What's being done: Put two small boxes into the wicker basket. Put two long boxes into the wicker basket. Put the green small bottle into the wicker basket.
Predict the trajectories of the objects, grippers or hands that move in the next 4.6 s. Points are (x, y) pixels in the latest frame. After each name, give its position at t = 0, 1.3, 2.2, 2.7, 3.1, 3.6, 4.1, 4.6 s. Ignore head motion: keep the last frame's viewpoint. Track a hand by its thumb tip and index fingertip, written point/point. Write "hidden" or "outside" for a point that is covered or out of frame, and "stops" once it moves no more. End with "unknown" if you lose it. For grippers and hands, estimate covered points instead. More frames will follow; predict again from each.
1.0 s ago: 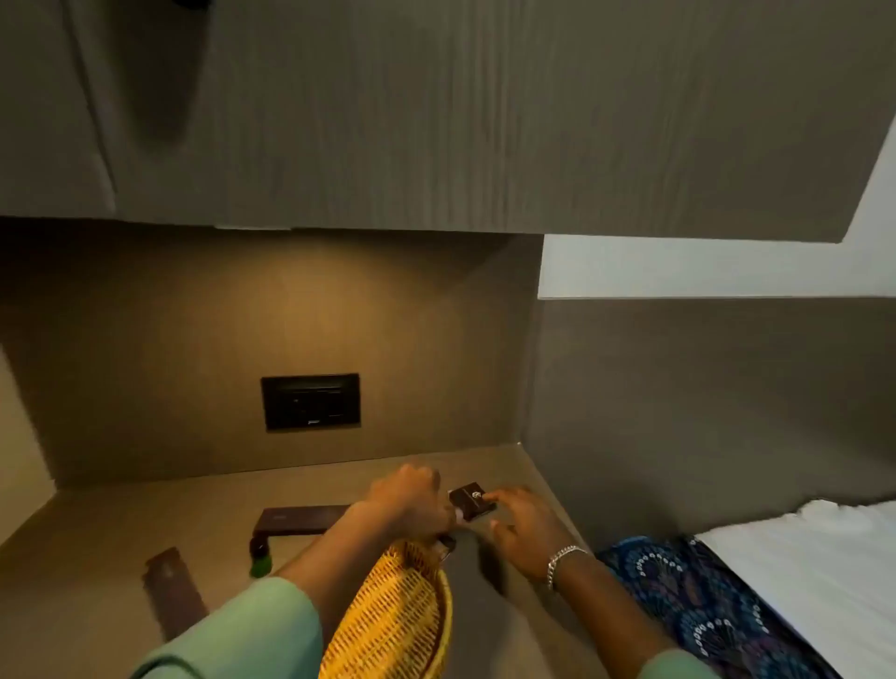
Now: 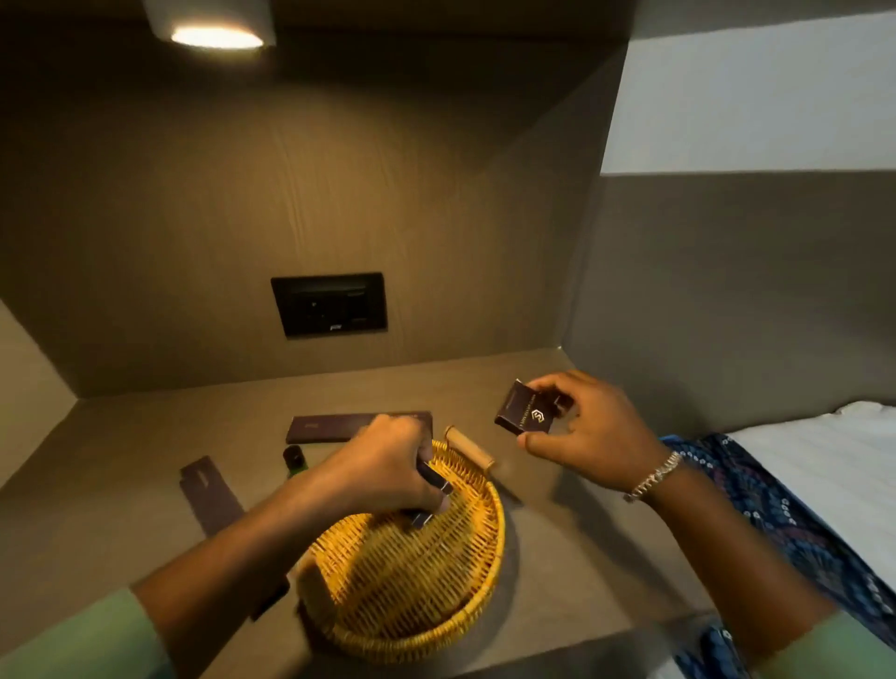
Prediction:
small square dark brown box: (430, 493) (409, 523) stops
small square dark brown box: (528, 409) (450, 573) stops
long dark brown box: (224, 518) (247, 539) (345, 537) (348, 542) (355, 541) (348, 537) (335, 542) (335, 542)
long dark brown box: (356, 426) (353, 428) (400, 438) (426, 466) (425, 469) (432, 475) stops
small green bottle with black cap: (295, 462) (295, 462) hidden hidden hidden hidden (316, 419) (374, 489)
left hand: (447, 507)/(430, 467) (242, 470)/(212, 474) (344, 450)/(292, 421) (326, 452)/(292, 453) (333, 457)/(284, 435) (327, 488)/(272, 443) (306, 571)/(288, 536) (322, 577)/(304, 554)
right hand: (519, 442)/(524, 389) (363, 438)/(355, 406) (384, 464)/(368, 385) (402, 490)/(390, 419) (349, 447)/(344, 394) (300, 450)/(264, 457) (324, 426)/(305, 422) (381, 492)/(354, 493)

